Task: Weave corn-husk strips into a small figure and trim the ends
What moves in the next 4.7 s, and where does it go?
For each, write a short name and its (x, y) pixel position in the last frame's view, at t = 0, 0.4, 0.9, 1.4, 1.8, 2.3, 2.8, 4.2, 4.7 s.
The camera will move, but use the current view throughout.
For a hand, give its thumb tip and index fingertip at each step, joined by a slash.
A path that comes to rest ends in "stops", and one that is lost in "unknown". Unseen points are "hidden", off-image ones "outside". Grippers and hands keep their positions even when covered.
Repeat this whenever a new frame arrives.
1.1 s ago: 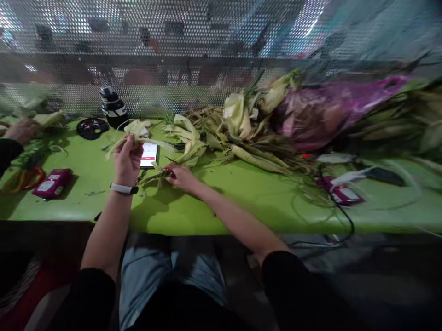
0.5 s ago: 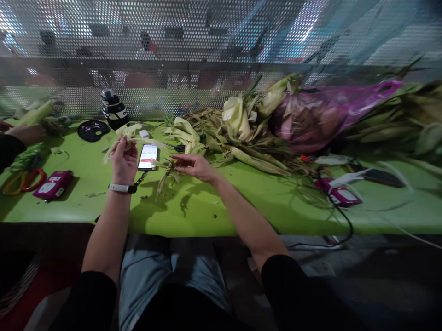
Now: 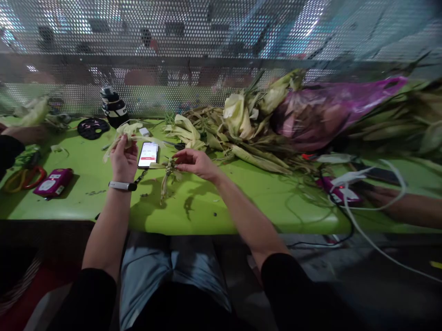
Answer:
woven corn-husk figure: (168, 170) (179, 195) (180, 164) (173, 161) (177, 161) stops
pale corn-husk strip: (124, 134) (123, 134) (130, 134) (159, 149) (166, 153) (164, 152) (165, 158) (171, 153) (173, 153)
left hand: (126, 135)/(125, 136) (126, 134)/(125, 136) (132, 136)/(131, 137) (169, 156)/(165, 147) (175, 165)/(174, 151) (171, 157)/(169, 150) unknown
right hand: (176, 170)/(173, 158) (183, 192)/(174, 186) (184, 147)/(182, 144) (173, 158)/(173, 159) (177, 153)/(178, 154) (169, 162)/(173, 157) (173, 163)/(174, 162) (175, 164)/(178, 165) (179, 159)/(183, 160)

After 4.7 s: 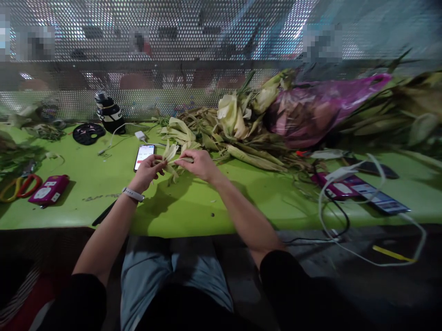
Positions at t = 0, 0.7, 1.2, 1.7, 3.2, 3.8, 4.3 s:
left hand: (168, 163)/(164, 161) (175, 175)/(176, 172) (177, 174)/(175, 173) (172, 168)/(169, 165) (175, 174)/(170, 168) (172, 168)/(166, 164) (170, 165)/(164, 161)
right hand: (175, 162)/(178, 163) (176, 158)/(179, 159) (174, 159)/(177, 153) (182, 165)/(180, 159) (172, 166)/(169, 163) (188, 155)/(186, 155) (188, 158)/(189, 157)

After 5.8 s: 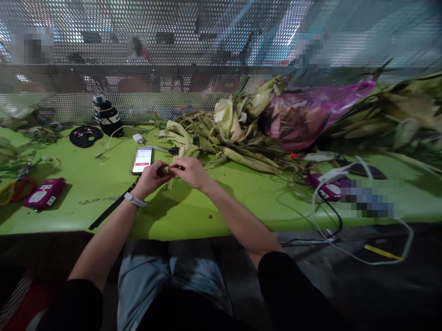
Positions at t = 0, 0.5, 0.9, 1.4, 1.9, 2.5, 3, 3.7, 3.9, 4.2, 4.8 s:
woven corn-husk figure: (168, 172) (168, 171) (168, 167) (171, 165) (174, 166) (179, 165) (178, 168) (174, 169) (176, 169) (177, 170) (177, 173)
left hand: (173, 177)/(170, 170) (174, 177)/(170, 170) (173, 172)/(168, 168) (171, 169)/(165, 163) (169, 170)/(171, 161) (171, 167)/(172, 157) (170, 170)/(175, 167) (172, 170)/(175, 167) (179, 177)/(180, 173) (180, 179)/(180, 177) (183, 179)/(183, 186)
right hand: (170, 169)/(170, 171) (172, 168)/(170, 166) (174, 167)/(169, 157) (175, 152)/(175, 158) (173, 159)/(177, 158) (187, 144)/(184, 152) (178, 152)/(176, 162) (175, 155)/(174, 161) (176, 154)/(173, 163) (183, 147)/(179, 162) (171, 158)/(174, 161)

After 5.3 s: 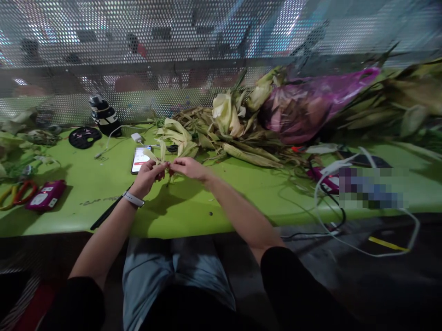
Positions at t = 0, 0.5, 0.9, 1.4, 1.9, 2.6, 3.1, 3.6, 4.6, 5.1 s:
left hand: (168, 164)/(166, 167) (162, 160)/(163, 161) (166, 161)/(168, 158) (158, 156)/(164, 155) (165, 159)/(174, 158) (171, 165)/(173, 159) (165, 161)/(167, 157) (170, 162)/(168, 164) (175, 169)/(174, 176) (176, 180)/(174, 179)
right hand: (167, 164)/(170, 171) (178, 154)/(180, 154) (160, 174)/(161, 173) (165, 177)/(167, 177) (163, 164)/(166, 168) (171, 152)/(175, 160) (174, 152)/(178, 157) (172, 154)/(176, 167) (169, 157)/(169, 160) (159, 176)/(155, 158)

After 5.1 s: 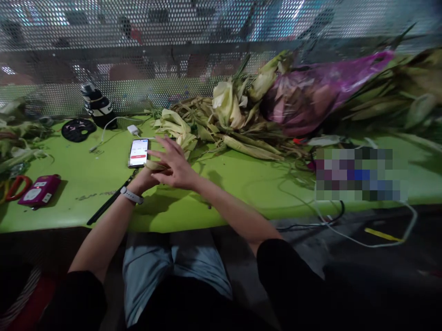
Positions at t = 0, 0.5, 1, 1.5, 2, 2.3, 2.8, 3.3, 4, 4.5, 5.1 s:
woven corn-husk figure: (169, 165) (168, 169) (162, 162) (158, 165) (163, 162) (165, 164) (172, 163) (168, 164) (166, 165) (170, 170) (172, 171)
left hand: (173, 173)/(171, 173) (182, 175)/(175, 183) (161, 154)/(166, 151) (160, 154)/(163, 150) (163, 154)/(161, 160) (164, 158)/(160, 165) (173, 167)/(172, 170) (165, 158)/(165, 160) (165, 159)/(164, 160) (175, 173)/(170, 176) (174, 173)/(173, 177)
right hand: (155, 171)/(151, 151) (162, 157)/(158, 158) (159, 167)/(164, 170) (154, 174)/(157, 180) (161, 159)/(166, 162) (165, 159)/(170, 162) (168, 144)/(171, 154) (166, 157)/(174, 164) (164, 169)/(170, 170) (160, 161)/(157, 161) (168, 155)/(169, 159)

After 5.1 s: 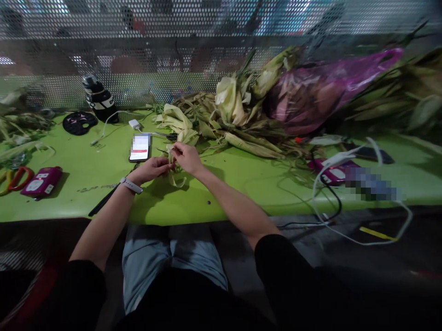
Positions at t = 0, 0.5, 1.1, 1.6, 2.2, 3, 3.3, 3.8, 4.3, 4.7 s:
woven corn-husk figure: (173, 165) (172, 164) (167, 160) (161, 158) (161, 153) (166, 153) (164, 153) (167, 153) (169, 154) (169, 156)
left hand: (175, 167)/(173, 172) (175, 166)/(174, 171) (169, 158)/(168, 165) (155, 144)/(154, 149) (162, 148)/(163, 155) (166, 158)/(166, 155) (163, 157)/(165, 152) (163, 152)/(166, 153) (167, 155)/(167, 153) (168, 155)/(168, 153)
right hand: (169, 150)/(170, 154) (170, 147)/(174, 154) (167, 148)/(170, 147) (163, 154)/(165, 160) (163, 163)/(162, 157) (167, 148)/(169, 149) (168, 148)/(170, 149) (169, 152)/(169, 150) (169, 148)/(171, 144) (170, 148)/(170, 141)

